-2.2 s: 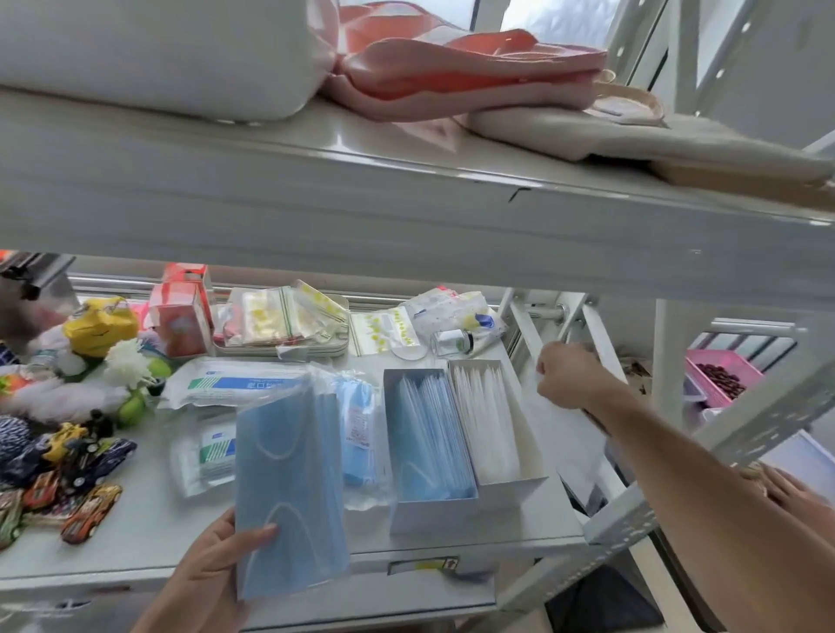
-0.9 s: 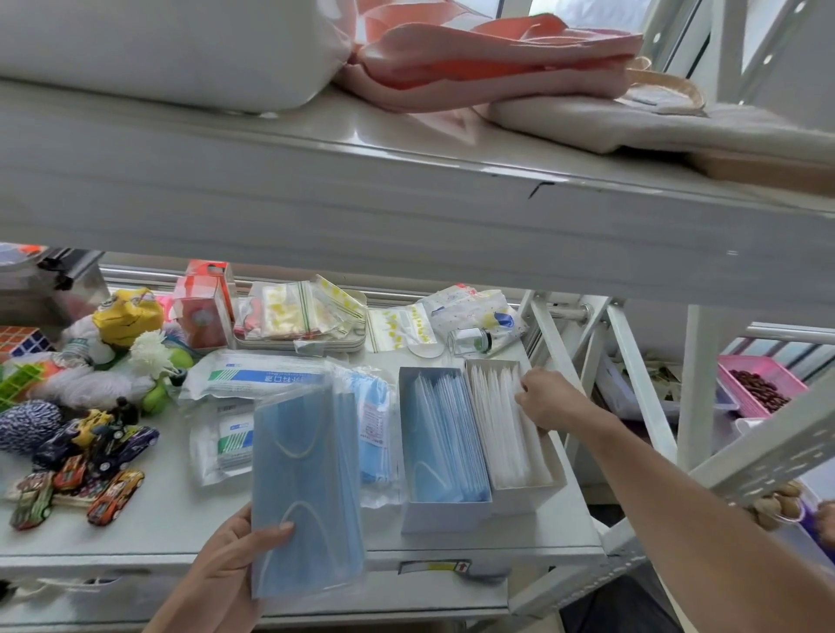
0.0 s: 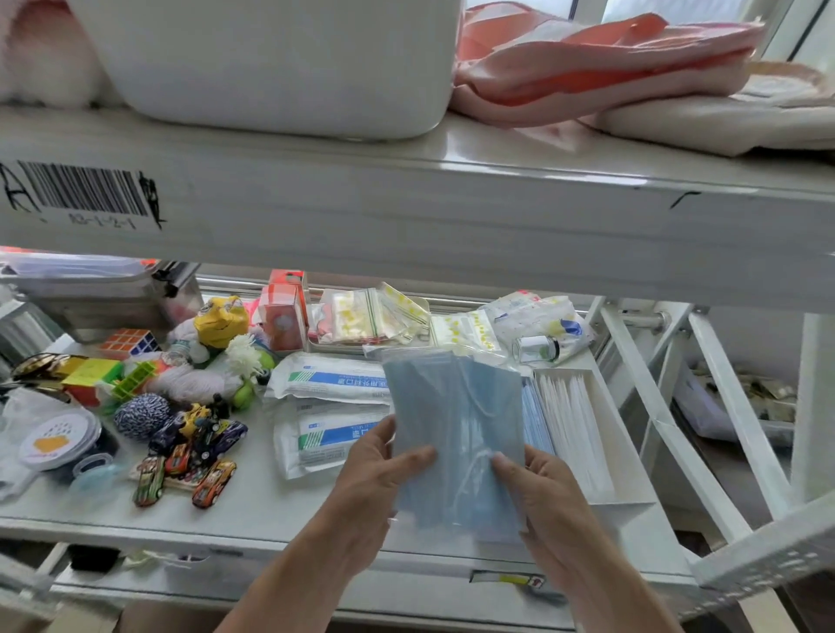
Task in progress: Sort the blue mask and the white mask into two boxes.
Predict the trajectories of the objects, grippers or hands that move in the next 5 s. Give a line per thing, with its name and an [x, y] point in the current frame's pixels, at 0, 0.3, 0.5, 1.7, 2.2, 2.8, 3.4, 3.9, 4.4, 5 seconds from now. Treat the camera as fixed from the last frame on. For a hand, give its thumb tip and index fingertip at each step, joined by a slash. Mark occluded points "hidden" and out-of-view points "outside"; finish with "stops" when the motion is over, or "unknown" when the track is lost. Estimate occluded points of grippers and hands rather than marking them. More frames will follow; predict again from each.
stack of wrapped blue masks: [457, 437] [480, 447] [477, 462] [447, 452] [417, 449] [355, 442] [339, 459] [541, 469] [525, 444] [505, 416]
left hand: [443, 460]/[439, 424] [449, 466]/[455, 448] [458, 471]/[445, 449] [454, 475]/[479, 478] [418, 471]/[455, 451] [334, 470]/[335, 434] [335, 497]/[344, 457] [474, 470]/[492, 438] [475, 464]/[485, 457] [504, 418]/[519, 432]
right hand: [485, 457]/[471, 456] [501, 479]/[492, 460] [492, 523]/[486, 476] [451, 533]/[451, 487] [432, 543]/[436, 519] [351, 489]/[362, 473] [351, 509]/[357, 462] [536, 480]/[554, 441] [524, 442]/[525, 425] [509, 411]/[519, 403]

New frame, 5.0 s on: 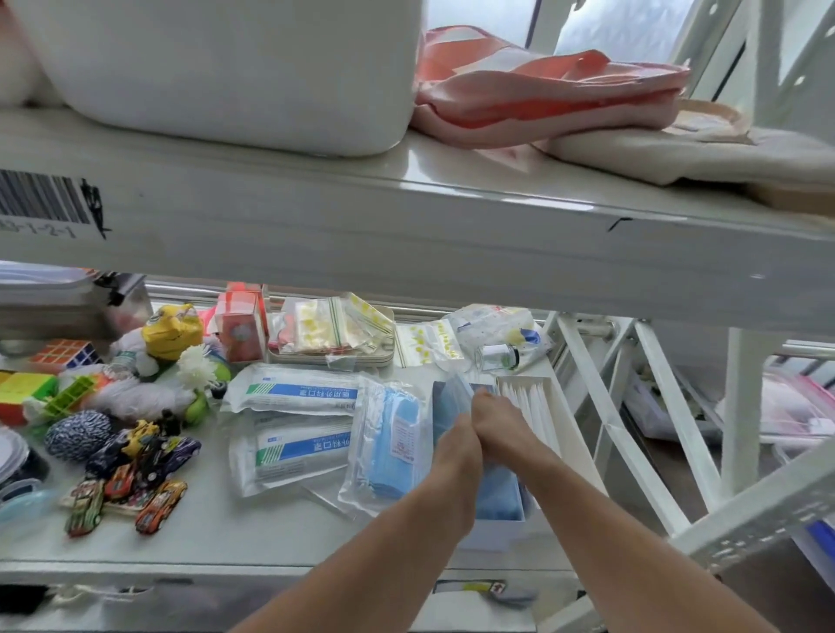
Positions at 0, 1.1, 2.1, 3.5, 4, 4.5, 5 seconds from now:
wrapped white mask: [329, 496] [329, 496] hidden [264, 436] [296, 432] [316, 449] [699, 483]
plastic mask pack with blue label: [389, 444] [389, 444] [396, 425] [402, 430] stops
open box of blue masks: [493, 486] [478, 462] [476, 450] stops
open box of white masks: [548, 431] [551, 456] [549, 458] [549, 458] [549, 458] [549, 458] [542, 428]
left hand: [466, 427]/[480, 440] [501, 415]/[444, 418] [336, 486]/[368, 478] [241, 407]/[245, 424] [218, 396]/[257, 380] [307, 460]/[323, 448] [602, 519]/[609, 496]
right hand: [471, 420]/[481, 411] [587, 459]/[595, 474] [377, 507]/[386, 433] [344, 497]/[334, 518] [281, 467]/[287, 458] [312, 479]/[319, 473] [711, 495]/[728, 472]

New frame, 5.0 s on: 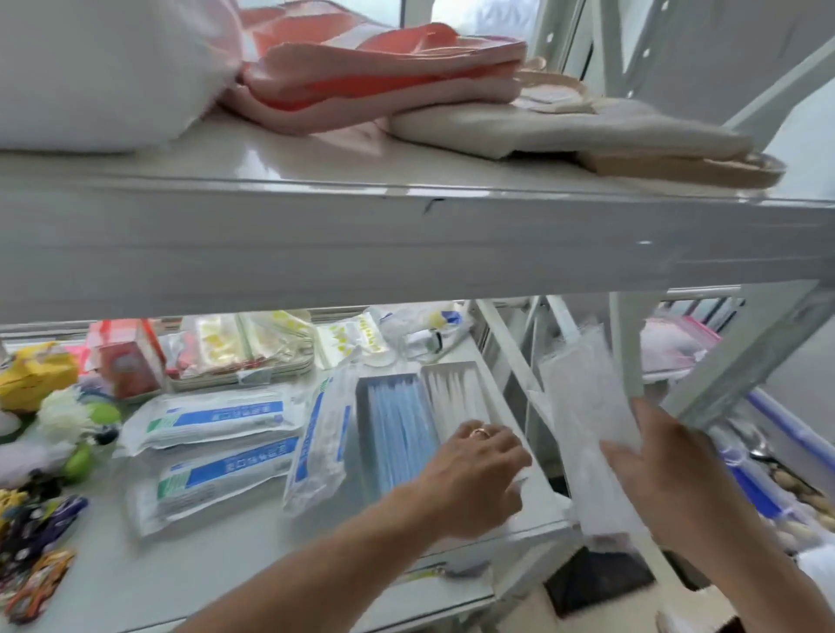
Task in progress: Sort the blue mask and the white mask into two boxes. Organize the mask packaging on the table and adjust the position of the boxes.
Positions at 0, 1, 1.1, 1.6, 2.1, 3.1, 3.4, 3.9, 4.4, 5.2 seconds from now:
wrapped white mask: [594, 433] [475, 415] [471, 412] hidden hidden hidden hidden hidden hidden hidden
plastic mask pack with blue label: [322, 439] [322, 439] [322, 439] [322, 439] [322, 439] [322, 439] [322, 439] [314, 442] [317, 466] hidden
plastic mask pack with blue label: [219, 478] [219, 478] [219, 478] [219, 478] [219, 478] [219, 478] [219, 478] [259, 468] [249, 408] [342, 480]
open box of white masks: [462, 407] [466, 429] [466, 429] [466, 429] [470, 428] [480, 442] stops
left hand: [519, 484]/[525, 460] [472, 503]/[462, 450] [467, 506]/[459, 443] [470, 494]/[462, 426] [475, 487]/[446, 418] [215, 475]/[225, 432] [272, 470]/[267, 482] [159, 536]/[169, 510] [124, 403]/[121, 401] [158, 471]/[182, 428]
right hand: [603, 443]/[615, 419] [477, 437]/[478, 432] [469, 427]/[465, 433] [469, 420]/[471, 412] [504, 426]/[499, 453] [521, 428]/[516, 434] [343, 493]/[335, 460] [327, 534]/[319, 511] [328, 539]/[312, 508] [298, 553]/[310, 534]

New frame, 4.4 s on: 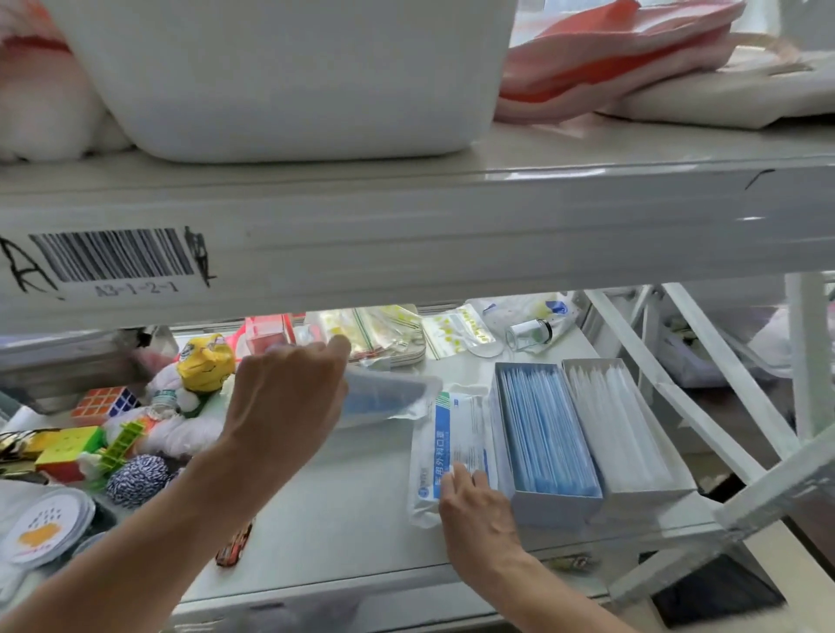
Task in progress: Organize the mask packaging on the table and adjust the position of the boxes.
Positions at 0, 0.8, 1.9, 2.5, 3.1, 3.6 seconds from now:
plastic mask pack with blue label: [365, 395] [455, 465] hidden hidden hidden hidden
plastic mask pack with blue label: [357, 401] [358, 401] [441, 455] [462, 462] [441, 462] [432, 450]
open box of blue masks: [545, 441] [545, 441] [545, 441] [548, 441] [525, 438] [518, 439]
open box of white masks: [625, 436] [625, 436] [625, 436] [625, 432] [602, 421] [600, 425]
left hand: [315, 384]/[318, 382] [311, 447]/[325, 410] [430, 438]/[399, 412] [457, 448]/[438, 423] [461, 550]/[422, 448] [438, 537]/[430, 450]
right hand: [476, 520]/[451, 490] [449, 530]/[454, 514] [661, 495]/[652, 488] [641, 422]/[635, 418] [630, 455]/[604, 412] [633, 470]/[607, 424]

